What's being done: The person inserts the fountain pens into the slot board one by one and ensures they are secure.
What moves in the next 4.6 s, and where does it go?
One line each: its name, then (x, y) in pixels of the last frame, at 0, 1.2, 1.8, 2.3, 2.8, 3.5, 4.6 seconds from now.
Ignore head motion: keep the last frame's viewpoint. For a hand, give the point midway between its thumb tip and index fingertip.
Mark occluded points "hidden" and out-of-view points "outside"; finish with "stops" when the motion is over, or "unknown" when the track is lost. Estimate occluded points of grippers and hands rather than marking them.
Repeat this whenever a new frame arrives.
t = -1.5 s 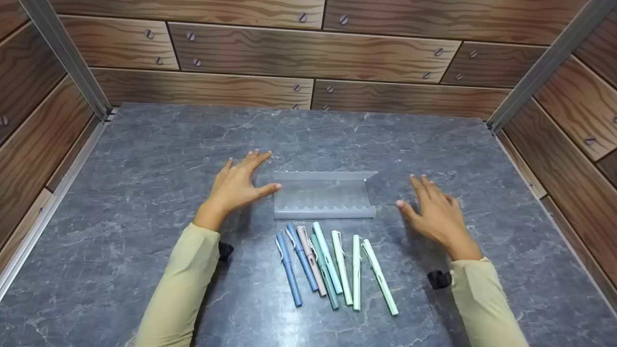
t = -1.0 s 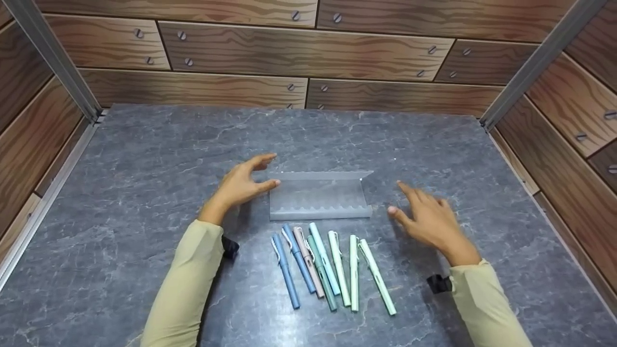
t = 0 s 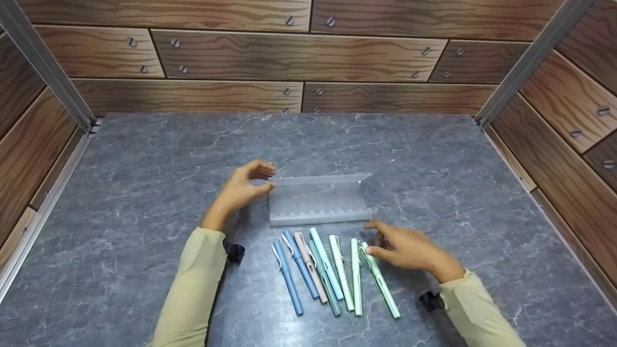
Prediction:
light green fountain pen: (381, 280) (382, 279) (384, 278) (384, 278) (384, 275) (387, 257) (383, 224)
right hand: (370, 241) (367, 257) (371, 255) (372, 253) (373, 250) (381, 230) (382, 201)

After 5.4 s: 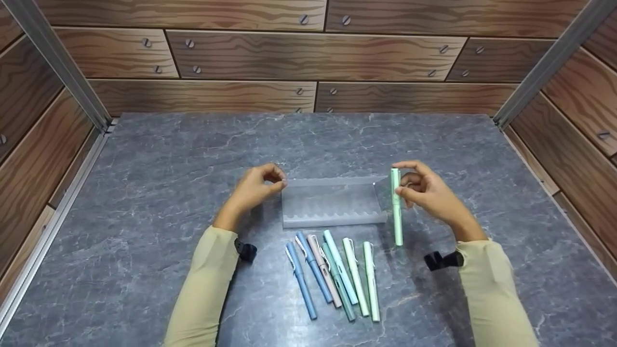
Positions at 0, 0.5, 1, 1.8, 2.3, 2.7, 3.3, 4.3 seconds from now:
light green fountain pen: (397, 206) (393, 199) (388, 194) (387, 184) (384, 180) (383, 182) stops
right hand: (400, 184) (396, 178) (393, 173) (396, 163) (394, 161) (391, 163) (388, 165) (388, 169)

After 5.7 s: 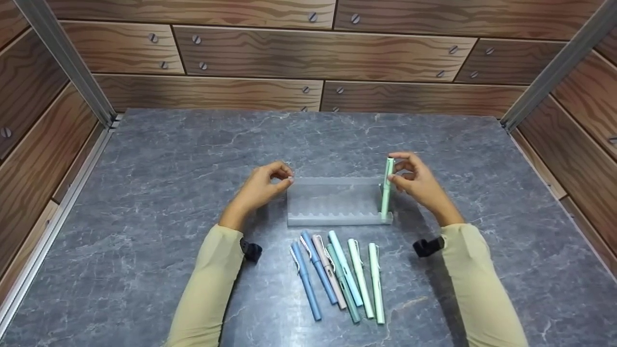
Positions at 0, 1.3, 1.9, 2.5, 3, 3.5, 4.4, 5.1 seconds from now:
right hand: (395, 171) (403, 170) (400, 187) (391, 210) (383, 231) (381, 244) (377, 253) (375, 255)

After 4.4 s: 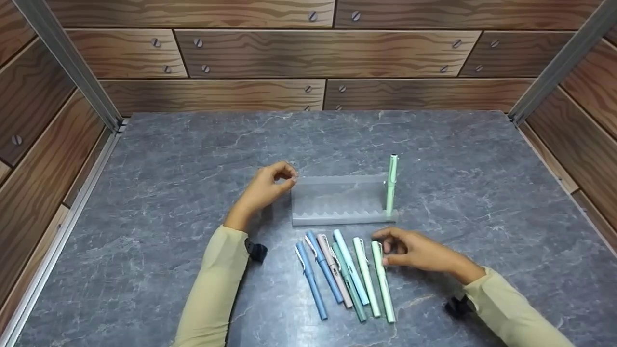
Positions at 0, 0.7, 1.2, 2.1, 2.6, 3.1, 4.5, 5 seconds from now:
right hand: (383, 251) (381, 254) (380, 254) (376, 253) stops

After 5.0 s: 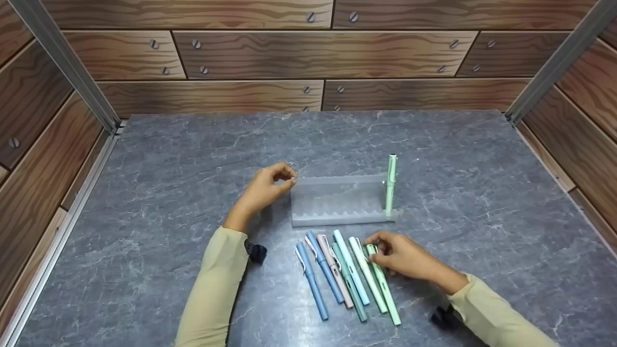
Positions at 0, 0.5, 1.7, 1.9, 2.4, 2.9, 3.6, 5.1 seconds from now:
light green fountain pen: (384, 283) (387, 277) (389, 259) (389, 254) (390, 244) (388, 234) (388, 221) (386, 195)
right hand: (373, 254) (379, 246) (383, 226) (384, 223) (387, 211) (390, 202) (393, 192) (393, 170)

